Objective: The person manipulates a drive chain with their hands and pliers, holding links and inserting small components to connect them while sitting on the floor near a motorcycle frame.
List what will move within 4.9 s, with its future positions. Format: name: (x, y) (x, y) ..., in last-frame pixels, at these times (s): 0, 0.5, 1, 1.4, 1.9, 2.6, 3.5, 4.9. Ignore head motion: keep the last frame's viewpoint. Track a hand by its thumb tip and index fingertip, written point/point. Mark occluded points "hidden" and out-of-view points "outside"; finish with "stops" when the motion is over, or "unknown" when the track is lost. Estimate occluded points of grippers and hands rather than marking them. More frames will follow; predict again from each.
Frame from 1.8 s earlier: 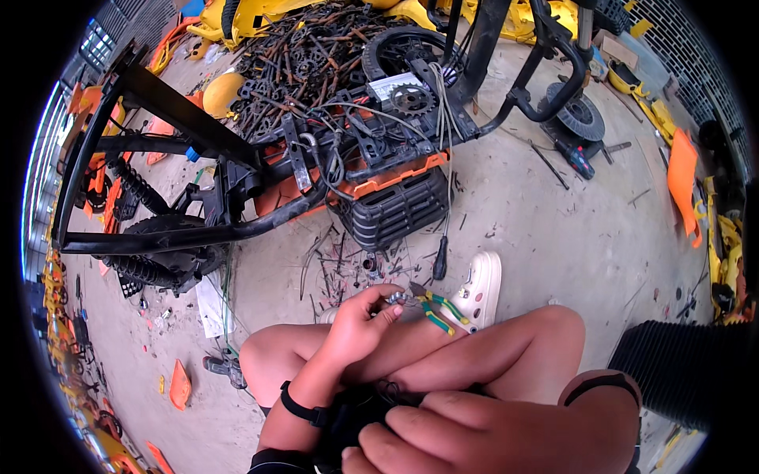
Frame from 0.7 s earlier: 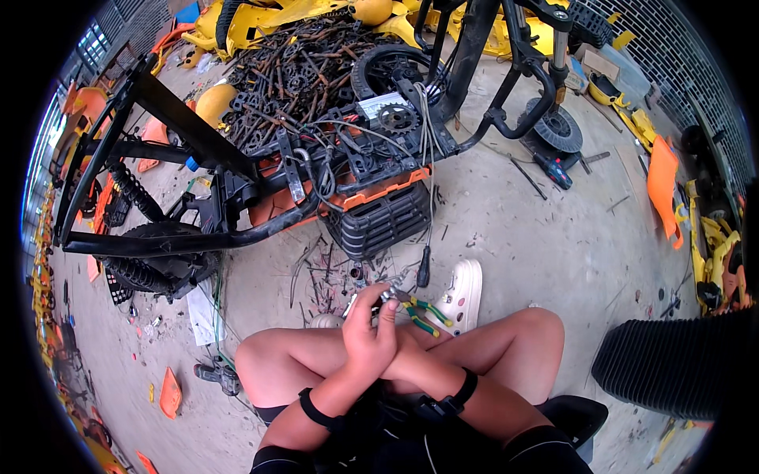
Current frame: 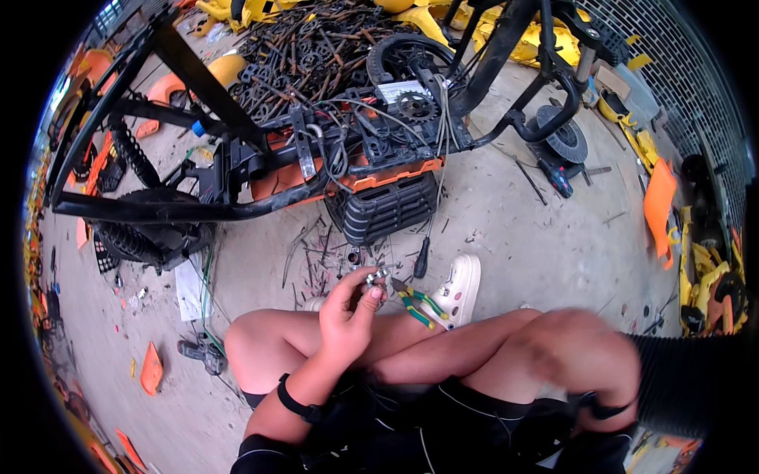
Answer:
short silver drive chain: (376, 280) (384, 304) (386, 296) (398, 288) (427, 280) (417, 300) (401, 309) (399, 304)
left hand: (378, 290)/(374, 269) (379, 300)/(380, 278) (384, 307)/(384, 289) (390, 306)/(390, 289) (397, 314)/(373, 264) (408, 327)/(381, 262) (391, 304)/(389, 294) (396, 309)/(396, 299)
right hand: (545, 352)/(526, 342) (411, 335)/(402, 320) (390, 315)/(389, 295) (415, 286)/(393, 275) (426, 281)/(416, 280) (400, 316)/(395, 317) (430, 282)/(405, 283) (406, 307)/(404, 292)

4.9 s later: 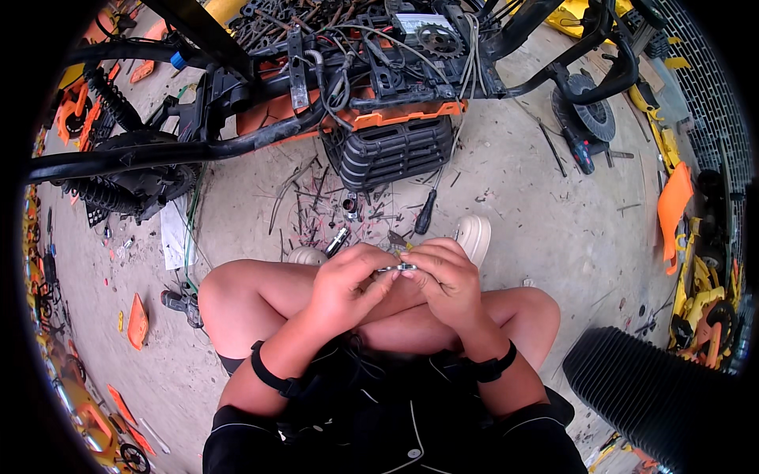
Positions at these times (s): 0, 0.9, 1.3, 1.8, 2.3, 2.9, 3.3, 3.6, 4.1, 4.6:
left hand: (392, 276)/(394, 263) (391, 276)/(392, 262) (391, 275)/(392, 262) (392, 274)/(393, 260) (390, 274)/(390, 260) (391, 273)/(387, 261) (394, 276)/(390, 266) (393, 277)/(392, 266) (388, 275)/(390, 265) (375, 283)/(381, 273)

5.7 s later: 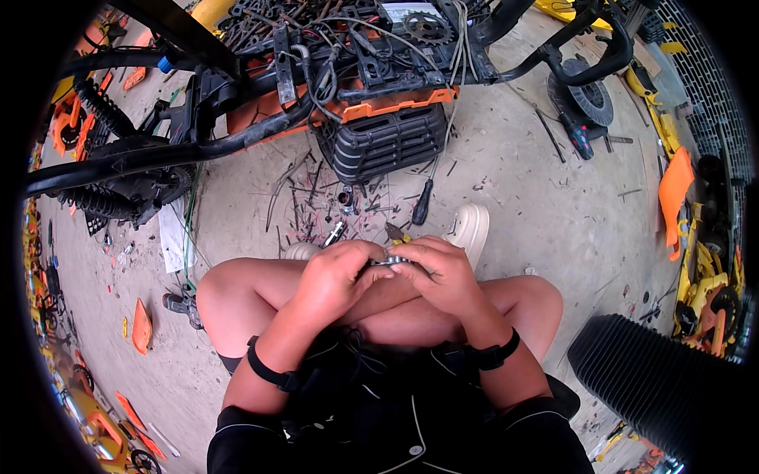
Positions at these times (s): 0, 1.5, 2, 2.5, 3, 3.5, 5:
left hand: (387, 272)/(377, 259) (391, 267)/(393, 246) (385, 264)/(386, 249) stops

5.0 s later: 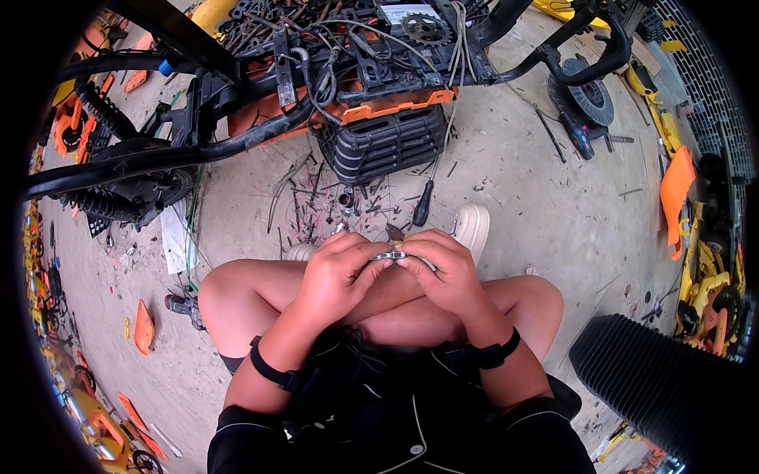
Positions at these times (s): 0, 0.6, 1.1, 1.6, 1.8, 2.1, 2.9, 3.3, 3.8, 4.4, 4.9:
short silver drive chain: (394, 255) (393, 255) (394, 255) (394, 256) (392, 258) (392, 258) (394, 256) (391, 255) (392, 254) (392, 253) (400, 270)

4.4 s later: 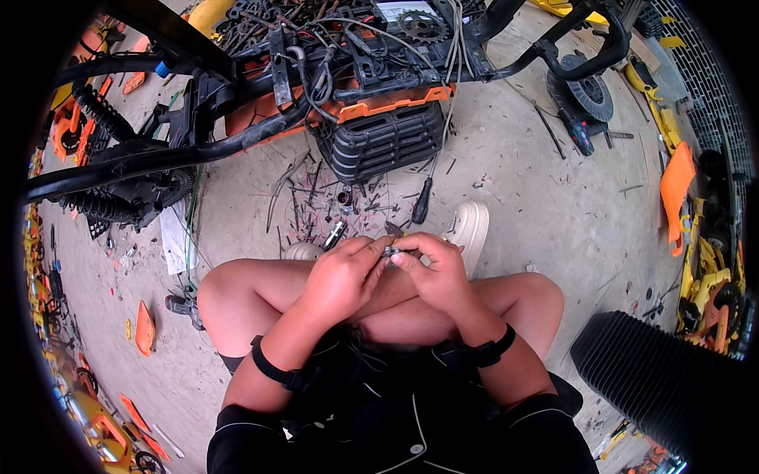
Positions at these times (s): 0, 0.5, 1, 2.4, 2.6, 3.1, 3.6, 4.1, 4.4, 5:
short silver drive chain: (390, 251) (398, 268) (397, 289) (399, 284) (399, 285) (399, 284) stops
right hand: (395, 257)/(395, 246) (403, 257)/(402, 255) (398, 256)/(395, 257) (407, 242)/(402, 248) (407, 242)/(403, 248) (406, 243)/(403, 250) (405, 243)/(401, 250) (409, 240)/(403, 246) stops

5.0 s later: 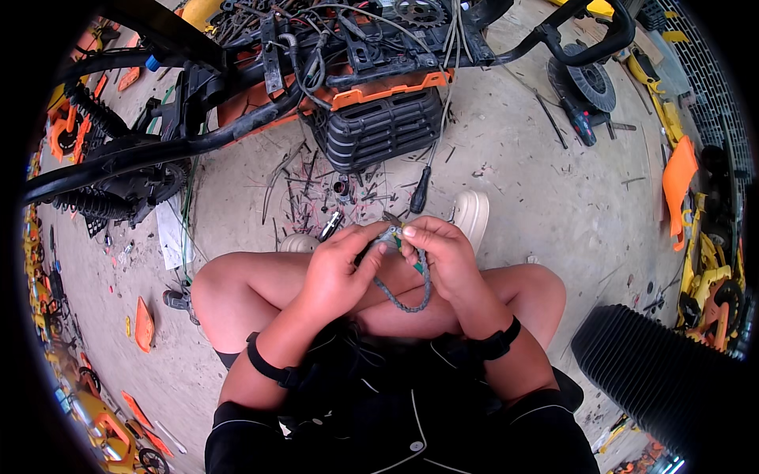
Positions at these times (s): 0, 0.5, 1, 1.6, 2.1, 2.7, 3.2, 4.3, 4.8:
short silver drive chain: (400, 271) (390, 235) (389, 237) (391, 236) (388, 237) (388, 241) (392, 246) (399, 283) (398, 281)
left hand: (383, 250)/(386, 225) (377, 246)/(384, 227) (379, 244)/(387, 230) (379, 243)/(386, 227) (378, 244)/(380, 230) (379, 248)/(381, 235) (384, 250)/(387, 237) stops
right hand: (409, 228)/(402, 234) (402, 234)/(401, 231) (400, 240)/(398, 232) (399, 240)/(398, 232) unknown

